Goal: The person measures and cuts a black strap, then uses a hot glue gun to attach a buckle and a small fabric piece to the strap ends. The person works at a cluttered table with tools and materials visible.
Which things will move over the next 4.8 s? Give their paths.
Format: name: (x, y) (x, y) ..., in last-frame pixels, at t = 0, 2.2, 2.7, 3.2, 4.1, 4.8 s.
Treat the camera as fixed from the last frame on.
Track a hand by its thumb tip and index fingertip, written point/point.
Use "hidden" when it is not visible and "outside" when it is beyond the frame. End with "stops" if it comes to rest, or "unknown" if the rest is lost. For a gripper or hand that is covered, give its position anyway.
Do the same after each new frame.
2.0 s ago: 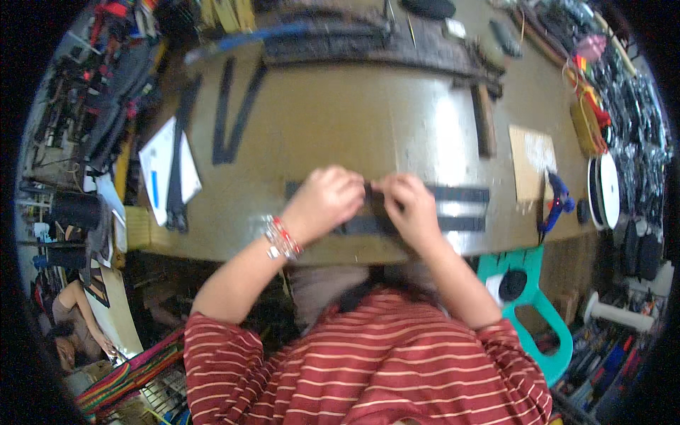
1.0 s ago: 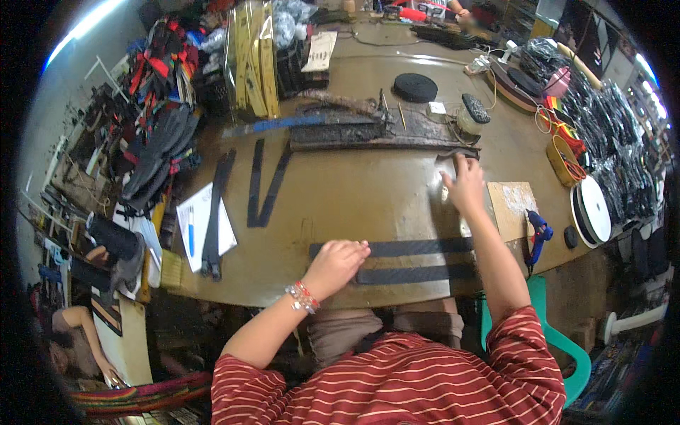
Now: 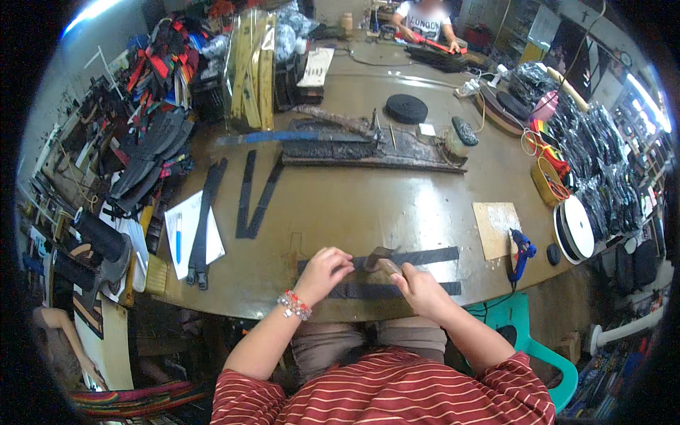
wooden-handled claw hammer: (390, 269) (433, 219) (432, 216) (436, 224) (442, 227) (442, 227)
black webbing strap with buckle: (401, 259) (379, 259) stops
right hand: (393, 275)/(405, 276) (433, 229)/(443, 220) (432, 225)/(442, 218) (434, 234)/(441, 227) (388, 362)/(398, 354) (388, 367)/(399, 360)

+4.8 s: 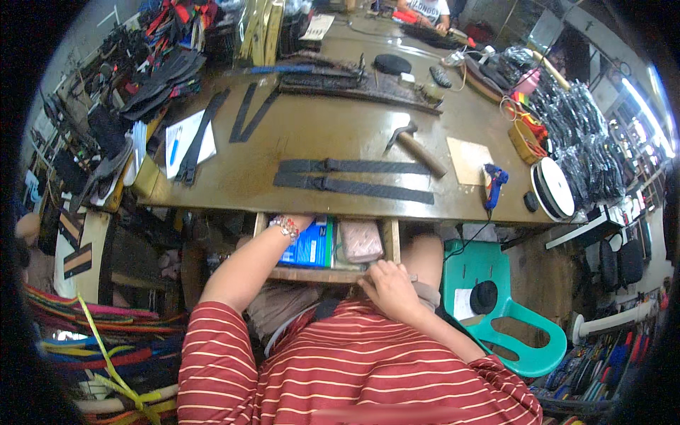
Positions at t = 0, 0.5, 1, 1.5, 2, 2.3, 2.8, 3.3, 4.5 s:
right hand: (361, 284)/(372, 277) (353, 273)/(365, 267) (351, 273)/(362, 267) (349, 274)/(359, 266) (348, 273)/(358, 265) (348, 272)/(358, 264) (374, 272)/(380, 242) (374, 233)/(376, 206) (373, 227)/(370, 204)

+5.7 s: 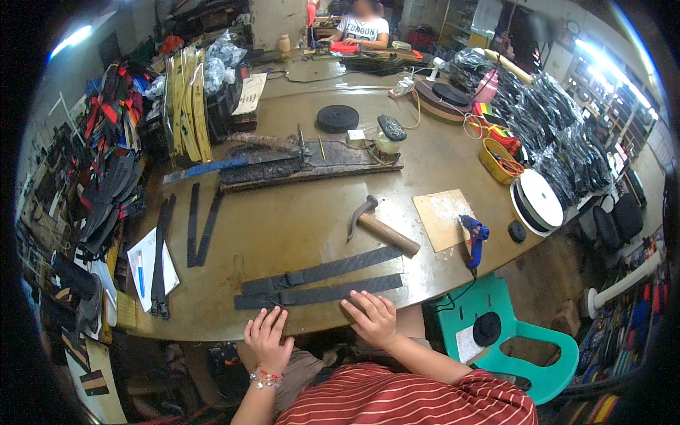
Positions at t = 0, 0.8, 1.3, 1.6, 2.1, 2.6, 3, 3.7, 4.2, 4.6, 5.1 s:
translucent glue stick: hidden hidden (102, 277) (328, 308) (406, 335) (402, 333) (436, 288) (449, 288) (457, 294) (517, 267) (515, 262)
left hand: (286, 338)/(286, 316) (116, 285)/(112, 283) (107, 276)/(103, 272) (307, 307)/(316, 302) (384, 350)/(386, 345) (368, 353)/(371, 353) (364, 361)/(365, 358) (362, 364)/(364, 359) (374, 368)/(376, 363) (456, 290)/(464, 269) (458, 278)/(469, 257)
right hand: (356, 317)/(344, 301) (353, 319)/(356, 297) (348, 326)/(350, 301) (355, 330)/(364, 297) (410, 316)/(394, 319) (417, 313)/(414, 327) (437, 266)/(428, 280) (415, 272)/(421, 274) (429, 281)/(434, 288) (518, 278)/(507, 273) (501, 274)/(502, 271)

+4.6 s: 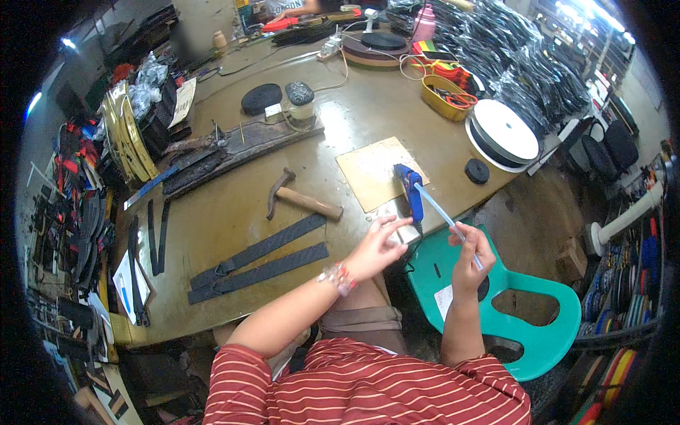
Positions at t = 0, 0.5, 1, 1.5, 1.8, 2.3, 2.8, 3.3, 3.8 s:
translucent glue stick: (448, 221) (448, 214) (450, 200) (444, 205) (444, 205) (444, 205) (444, 205) (364, 101) (262, 189)
blue hot glue gun: (411, 187) (411, 186) (414, 186) (413, 185) (413, 185) (413, 185) (422, 182) (394, 146) (248, 227)
left hand: (402, 252)/(409, 226) (409, 237)/(419, 211) (409, 238)/(424, 211) (389, 270)/(398, 251) outside (245, 289)/(232, 265) (233, 261)/(229, 247) (236, 259)/(233, 248) (233, 254)/(230, 251)
right hand: (470, 230)/(457, 225) (450, 228)/(451, 223) (448, 197)/(451, 201) (400, 234)/(408, 210) (326, 252)/(325, 241) (322, 203)/(325, 180) (430, 197)/(459, 191) (392, 161)/(408, 152) (253, 241)/(267, 228)

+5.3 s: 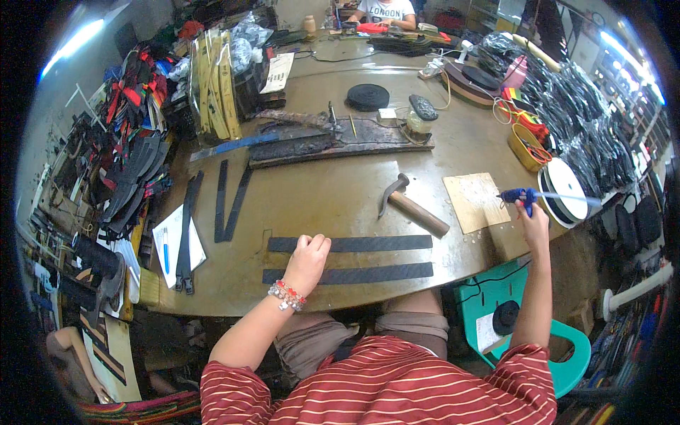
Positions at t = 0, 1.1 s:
translucent glue stick: (567, 197) (463, 302)
blue hot glue gun: (521, 198) (419, 238)
left hand: (319, 255)/(327, 243) (418, 289)/(432, 276)
right hand: (514, 203)/(521, 208) (422, 250)/(430, 238)

